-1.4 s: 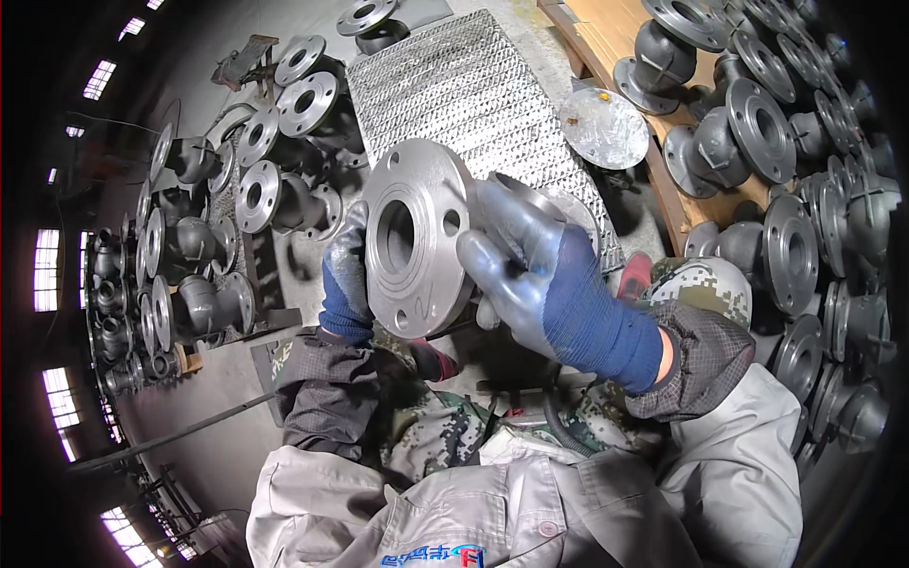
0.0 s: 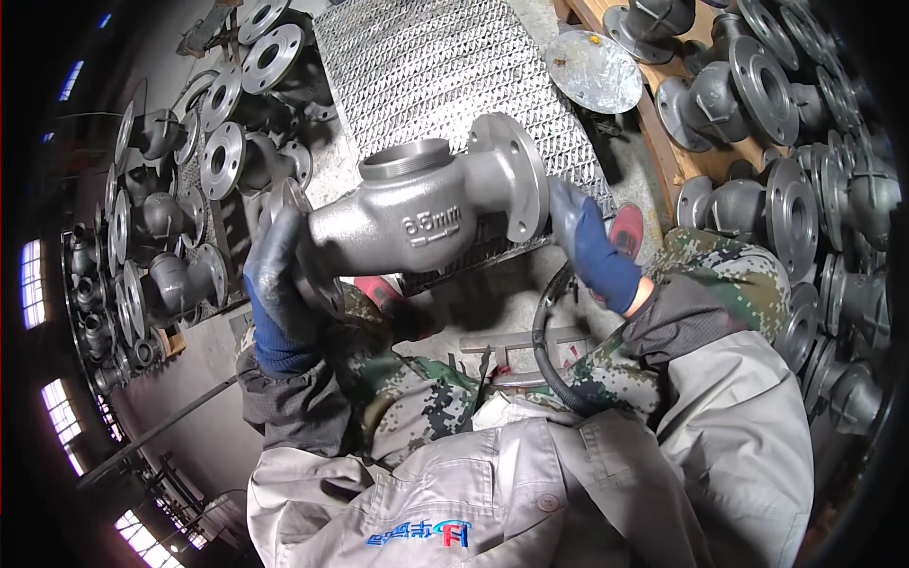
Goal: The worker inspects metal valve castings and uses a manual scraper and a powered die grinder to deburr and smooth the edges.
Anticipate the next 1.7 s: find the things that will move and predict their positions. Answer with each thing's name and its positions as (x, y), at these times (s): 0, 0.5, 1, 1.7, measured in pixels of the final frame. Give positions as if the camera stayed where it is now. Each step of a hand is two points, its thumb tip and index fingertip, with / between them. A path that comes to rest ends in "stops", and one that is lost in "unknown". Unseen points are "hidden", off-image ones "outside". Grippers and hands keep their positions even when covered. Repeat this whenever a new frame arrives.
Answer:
gray flanged metal valve casting: (412, 216) (408, 230) (414, 215) (402, 183)
left hand: (302, 236)/(300, 199) (286, 246)/(284, 218) (279, 230)/(296, 182) (280, 191)/(291, 150)
right hand: (554, 177)/(537, 190) (543, 186)/(528, 205) (548, 165)/(538, 183) (546, 161)/(535, 161)

